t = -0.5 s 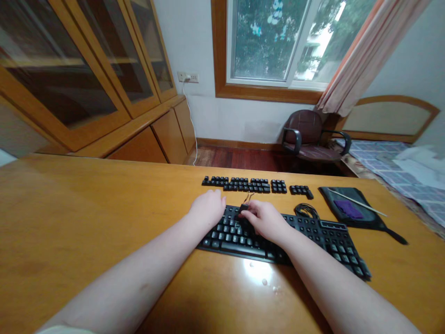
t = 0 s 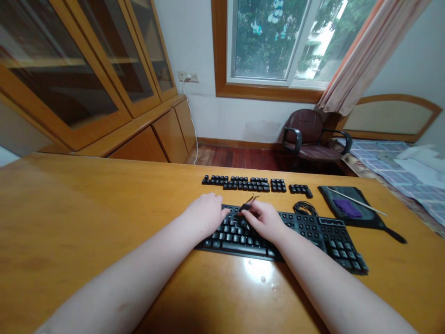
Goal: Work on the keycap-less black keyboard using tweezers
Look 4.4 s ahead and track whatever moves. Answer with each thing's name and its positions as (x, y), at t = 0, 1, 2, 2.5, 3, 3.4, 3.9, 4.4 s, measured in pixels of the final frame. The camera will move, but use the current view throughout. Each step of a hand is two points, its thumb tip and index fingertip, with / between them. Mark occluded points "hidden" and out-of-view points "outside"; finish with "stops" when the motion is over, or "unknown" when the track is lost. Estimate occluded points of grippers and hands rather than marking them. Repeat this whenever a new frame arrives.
black wire keycap puller: (245, 207) (252, 209) (243, 210) (241, 214) (243, 214) (250, 207) (247, 209) (249, 215)
black keycap: hidden hidden hidden hidden hidden hidden (237, 213) (228, 211)
left hand: (228, 208)/(220, 206) (240, 226)/(239, 226) (239, 230)/(238, 216) (239, 225)/(236, 224) (241, 224)/(238, 222) (238, 219)/(241, 214) (238, 218)/(241, 215) (231, 219)/(229, 210)
right hand: (243, 212)/(243, 214) (248, 213)/(244, 209) (241, 216)/(238, 214) (240, 219)/(240, 223) (242, 217)/(242, 222) (247, 211)/(244, 216) (244, 213)/(236, 215) (244, 218)/(236, 218)

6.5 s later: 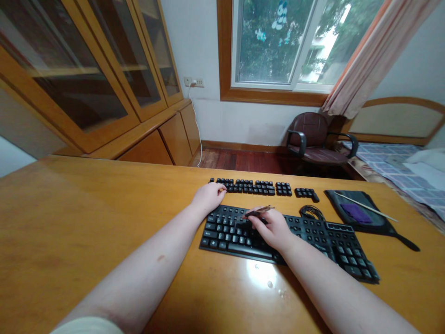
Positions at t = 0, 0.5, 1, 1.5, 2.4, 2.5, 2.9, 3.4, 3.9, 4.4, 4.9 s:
black wire keycap puller: (254, 213) (253, 212) (246, 211) (244, 216) (248, 209) (248, 209) (245, 212) (247, 221) (248, 223) (255, 212) (262, 205)
black keycap: hidden hidden hidden hidden hidden hidden hidden hidden hidden (239, 221) (221, 199)
left hand: (224, 192)/(226, 191) (224, 188)/(226, 188) (232, 219)/(233, 214) (237, 228)/(237, 222) (235, 227)/(238, 214) (236, 228)/(238, 215) (238, 229)/(239, 220) (243, 230)/(243, 228) (243, 230)/(243, 227) (239, 229)/(242, 218) (222, 202)/(225, 197)
right hand: (250, 218)/(244, 218) (249, 216)/(245, 216) (244, 215)/(243, 217) (241, 220)/(235, 219) (245, 214)/(246, 207) (244, 215)/(244, 210) (242, 218)/(239, 216) (245, 227)/(239, 223) (246, 229)/(240, 225) (251, 216)/(246, 216) (258, 207)/(257, 207)

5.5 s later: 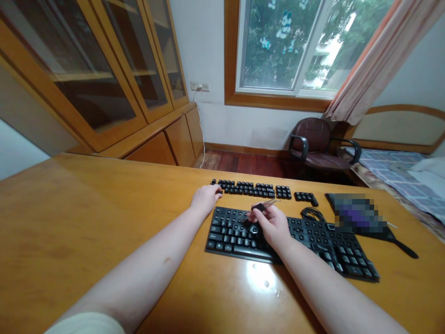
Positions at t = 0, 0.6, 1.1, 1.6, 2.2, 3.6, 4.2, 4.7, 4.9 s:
black wire keycap puller: (259, 207) (258, 208) (257, 208) (248, 212) (245, 210) (241, 210) (241, 213) (240, 221) (241, 220)
left hand: (220, 195)/(220, 192) (221, 193)/(221, 190) (220, 192)/(223, 189) (226, 202)/(228, 198) (229, 228)/(234, 216) (229, 229)/(234, 218) (229, 229)/(234, 215) (229, 227)/(238, 221) (231, 227)/(238, 221)
right hand: (254, 210)/(252, 209) (253, 210)/(252, 209) (253, 211)/(251, 210) (245, 218)/(242, 216) (242, 215)/(241, 217) (238, 217)/(235, 214) (238, 218)/(238, 218) (237, 226)/(233, 223) (238, 224)/(234, 223)

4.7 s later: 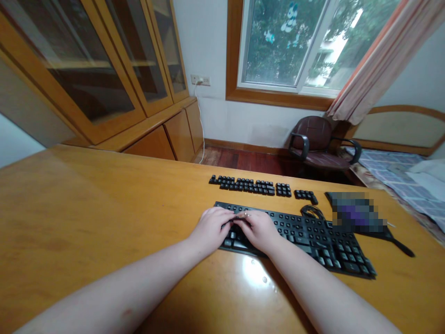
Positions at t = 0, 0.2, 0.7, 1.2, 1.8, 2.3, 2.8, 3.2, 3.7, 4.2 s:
black wire keycap puller: (240, 217) (241, 217) (245, 213) (249, 209) (248, 210) (246, 216) stops
black keycap: hidden hidden (231, 219) (232, 225) (231, 225) (229, 224) (219, 204) (215, 187) stops
left hand: (229, 223)/(237, 217) (230, 223)/(238, 217) (232, 221)/(235, 216) (236, 233)/(236, 223) (232, 229)/(237, 222) (232, 226)/(237, 220) (222, 208)/(220, 201) (215, 190)/(215, 186) stops
right hand: (236, 222)/(232, 219) (237, 221)/(234, 219) (241, 216)/(237, 215) (243, 213)/(243, 214) (243, 213)/(244, 216) (240, 221)/(237, 223) (240, 220)/(237, 221) stops

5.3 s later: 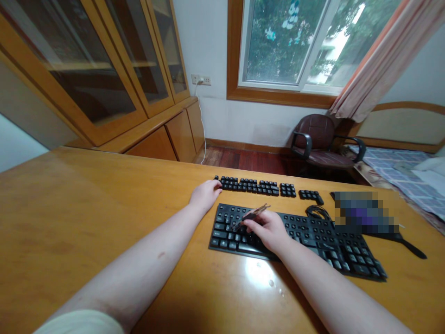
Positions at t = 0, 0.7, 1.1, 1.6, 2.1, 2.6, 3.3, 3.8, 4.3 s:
black wire keycap puller: (250, 216) (245, 211) (246, 210) (246, 210) (232, 221) (239, 213) (247, 203) (246, 200) (253, 198)
black keycap: hidden hidden hidden hidden hidden hidden (228, 217) (222, 209) (212, 202)
left hand: (221, 190)/(221, 187) (230, 228)/(233, 216) (230, 226)/(235, 216) (231, 226)/(235, 217) (230, 225)/(235, 222) (231, 224)/(236, 221) (229, 222)/(233, 209) (221, 213)/(226, 205) (211, 205)/(214, 200)
right hand: (245, 221)/(243, 221) (245, 215)/(242, 222) (244, 214)/(241, 220) (244, 212)/(241, 218) (231, 226)/(229, 224) (236, 219)/(236, 222) (246, 203)/(243, 208) (245, 201)/(245, 205) (252, 196)/(253, 201)

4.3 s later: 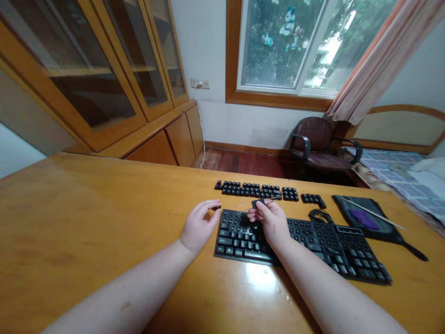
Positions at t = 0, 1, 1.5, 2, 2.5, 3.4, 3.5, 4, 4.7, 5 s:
black wire keycap puller: (258, 203) (254, 208) (253, 209) (252, 209) (251, 209) (251, 209) (251, 209) (251, 210) (244, 213) (243, 212)
black keycap: (216, 208) (216, 193) (216, 193) (218, 191) stops
left hand: (216, 211)/(219, 205) (218, 195)/(217, 192) (217, 194)/(216, 193) (217, 195)/(219, 192) (216, 194)/(220, 191) (217, 195)/(220, 191) (217, 195)/(220, 191) (218, 195)/(221, 192) (232, 207)/(232, 211) (232, 207)/(234, 210)
right hand: (257, 202)/(257, 206) (251, 208)/(250, 217) (250, 210)/(249, 216) (249, 210)/(249, 217) (249, 210)/(248, 218) (249, 210)/(247, 218) (249, 210)/(248, 218) (248, 210)/(247, 219) (241, 215)/(244, 227) (241, 215)/(244, 226)

